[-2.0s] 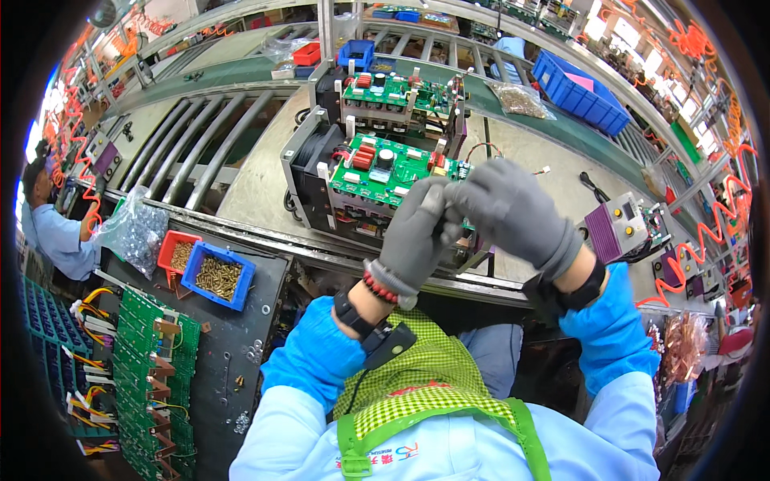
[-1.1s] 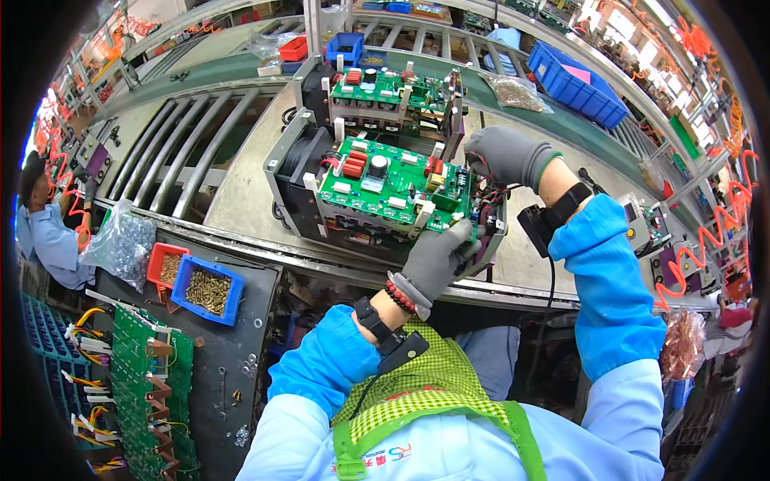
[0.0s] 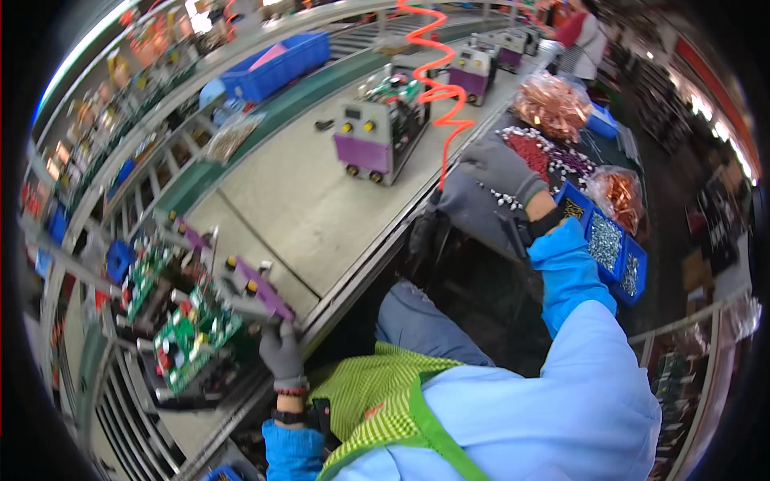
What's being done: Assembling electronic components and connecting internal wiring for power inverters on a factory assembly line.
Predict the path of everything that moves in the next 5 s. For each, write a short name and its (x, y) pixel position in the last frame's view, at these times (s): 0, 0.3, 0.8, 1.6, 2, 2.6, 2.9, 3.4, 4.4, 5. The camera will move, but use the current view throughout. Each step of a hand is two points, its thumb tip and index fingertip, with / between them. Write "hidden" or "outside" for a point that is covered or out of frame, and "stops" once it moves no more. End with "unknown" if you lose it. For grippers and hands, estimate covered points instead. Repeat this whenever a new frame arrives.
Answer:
red and black twisted wire with white connectors: hidden hidden hidden hidden hidden hidden (291, 307) outside (289, 384) (288, 370)
red and blue twisted wire with white connectors: hidden hidden hidden hidden hidden hidden (386, 319) (320, 319) (220, 311) (224, 305)
left hand: (287, 323)/(285, 319) (276, 318)/(277, 315) (272, 330)/(267, 324) (272, 326)/(268, 325) (285, 320)/(277, 322) (328, 301)/(302, 281) (257, 310)/(244, 263) unknown
right hand: (465, 168)/(462, 161) (560, 161)/(561, 159) (543, 174)/(548, 170) (555, 186)/(560, 181) (566, 183)/(564, 179) (519, 94)/(506, 78) (313, 304)/(307, 296) (303, 287)/(305, 281) (228, 304)/(221, 300) (233, 304)/(230, 299)

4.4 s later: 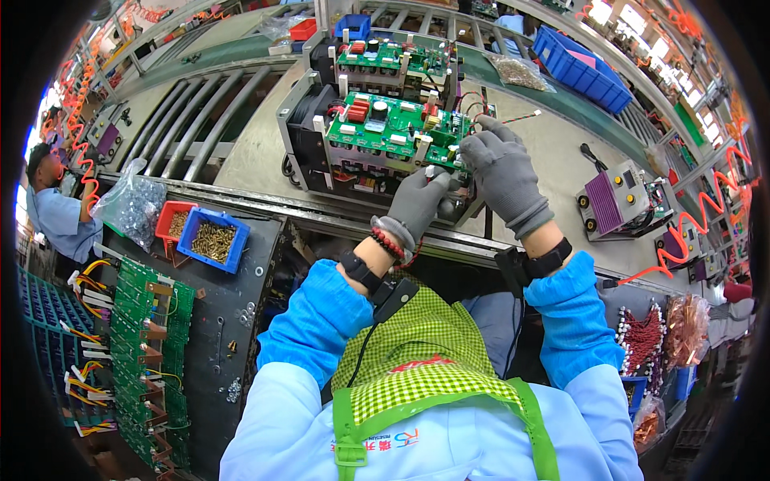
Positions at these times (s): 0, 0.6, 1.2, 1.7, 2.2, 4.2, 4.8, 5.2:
red and black twisted wire with white connectors: (411, 253) (431, 245) (402, 268) (410, 293) (402, 191) (411, 238) (512, 217) (495, 225)
red and blue twisted wire with white connectors: (457, 153) (460, 153) (487, 183) (449, 211) (481, 162) hidden hidden hidden
left hand: (447, 176)/(456, 181) (457, 174)/(466, 180) (425, 218)/(437, 212) (418, 249)/(432, 256) (402, 195)/(396, 195) (387, 197)/(411, 183) (461, 275)/(454, 219) (423, 250)/(427, 270)
right hand: (470, 157)/(469, 149) (468, 162)/(471, 157) (490, 215)/(495, 212) (427, 242)/(417, 241) (441, 182)/(444, 176) (405, 235)/(409, 211) (550, 175)/(536, 160) (564, 216)/(592, 199)

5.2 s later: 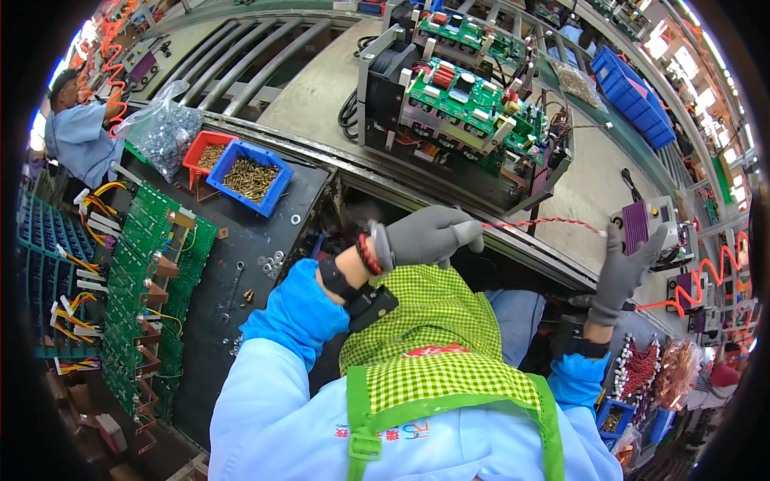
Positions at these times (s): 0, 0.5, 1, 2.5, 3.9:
open inverter unit with green circuit board and purple front panel: (464, 118) (464, 118) (464, 118) (464, 118) (447, 122)
red and black twisted wire with white connectors: (541, 221) (505, 224) (526, 268) (531, 197) (505, 193)
left hand: (481, 229)/(476, 251) (478, 189)/(481, 223) (499, 181)/(502, 207) (499, 198)/(501, 196) (453, 192)/(444, 188)
right hand: (610, 227)/(635, 218) (504, 230)/(505, 214) (516, 200)/(514, 187) (526, 223)/(527, 215) (554, 155)/(535, 155)

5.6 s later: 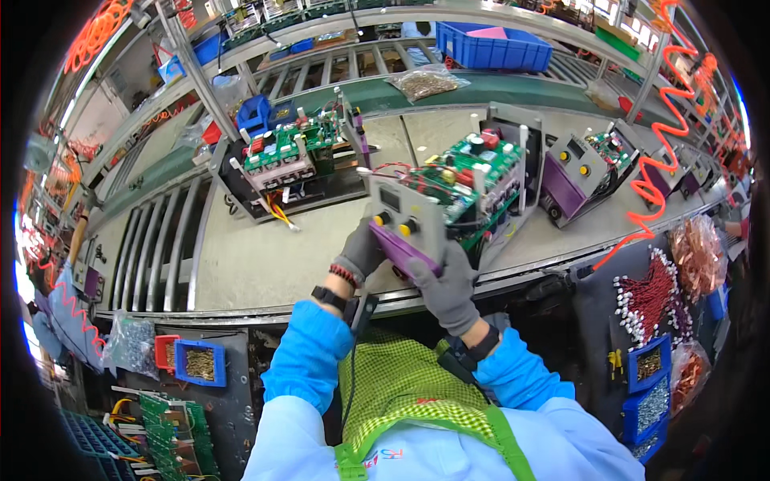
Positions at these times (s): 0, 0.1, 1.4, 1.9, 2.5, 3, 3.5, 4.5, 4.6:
open inverter unit with green circuit board and purple front panel: (457, 192) (451, 195) (449, 196) (454, 139) (421, 244) (443, 198) (445, 208) stops
black sleeved cable with white connector: hidden hidden (410, 292) (410, 292) (410, 292) (410, 292) (410, 292) (433, 320) (418, 313)
left hand: (391, 221)/(387, 220) (356, 205)/(371, 216) (362, 205)/(374, 204) (298, 146)/(323, 140) (261, 258)/(282, 257) (328, 185)/(349, 186) (345, 228)/(348, 223) (333, 233)/(332, 229) (367, 306)/(368, 310)
right hand: (420, 263)/(435, 249) (394, 261)/(415, 246) (532, 188)/(528, 179) (564, 151)/(563, 141) (524, 262)/(517, 248) (523, 215)/(524, 204) (526, 221)/(532, 209) (431, 294)/(430, 280) (441, 286)/(441, 274)

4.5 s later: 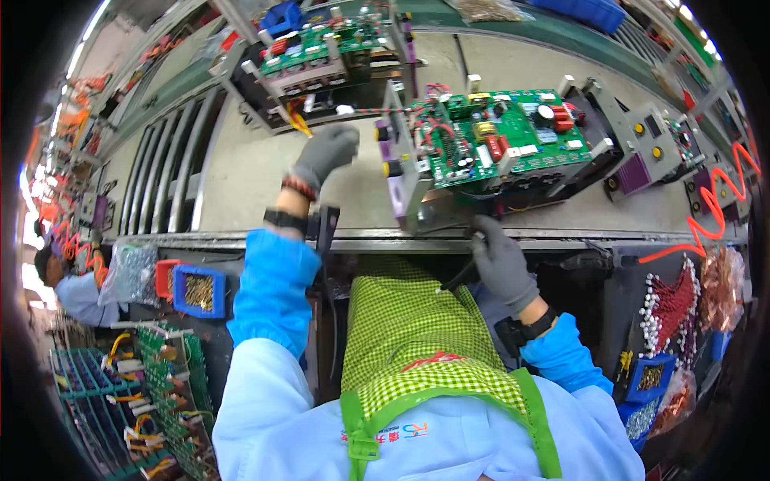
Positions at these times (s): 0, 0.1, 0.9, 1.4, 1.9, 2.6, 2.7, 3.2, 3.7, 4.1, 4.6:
open inverter unit with green circuit board and purple front panel: (496, 150) (496, 150) (505, 153) (501, 146) (500, 147) (510, 152) stops
black sleeved cable with white connector: (462, 274) (446, 262) (485, 249) (485, 249) (485, 249) (485, 249) (485, 249) (460, 254) (474, 262) (498, 245) (539, 183)
left hand: (359, 154)/(359, 149) (389, 246)/(390, 249) (471, 205)/(462, 202) (465, 192)/(456, 191) (468, 195)/(457, 199) (471, 200)/(468, 192) (466, 210)/(462, 196) (456, 271)/(443, 234) (474, 267)/(478, 233) (485, 252)/(496, 225) (470, 130)/(491, 123)
right hand: (465, 242)/(465, 226) (476, 235)/(478, 221) (515, 245)/(534, 217) (566, 177)/(577, 168) (562, 181)/(579, 171) (564, 183)/(582, 172) (569, 190)/(586, 173) (480, 242)/(469, 230) (459, 272)/(467, 236) (485, 240)/(491, 223) (532, 162)/(548, 148)

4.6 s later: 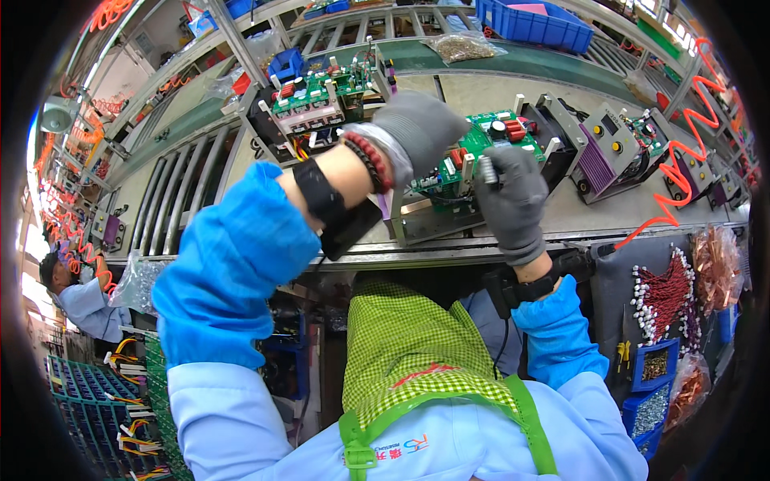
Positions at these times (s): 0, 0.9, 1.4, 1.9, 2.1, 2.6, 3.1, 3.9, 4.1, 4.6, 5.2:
open inverter unit with green circuit board and purple front panel: (481, 168) (481, 168) (481, 168) (481, 168) (481, 168) (481, 168) (481, 168) (456, 166) (456, 166) (459, 168) (451, 165)
black sleeved cable with white connector: (487, 174) (474, 171) (459, 165) (461, 161) (460, 159) hidden hidden hidden hidden hidden hidden
left hand: (437, 146)/(454, 140) (446, 160)/(453, 155) (441, 162)/(449, 160) (444, 161)/(453, 160) (438, 163)/(448, 162) (443, 159)/(453, 157) (447, 156)/(456, 154) (462, 221)/(468, 221) (463, 194)/(476, 193) (461, 184)/(474, 180) (477, 159)/(482, 180)
right hand: (486, 164)/(495, 149) (474, 180)/(485, 164) (471, 179)/(470, 164) (471, 177)/(471, 163) (470, 176)/(463, 155) (472, 180)/(461, 153) (474, 175)/(465, 155) (468, 164)/(470, 158) (470, 165)/(468, 161) (464, 170)/(461, 162) (461, 160)/(479, 150)

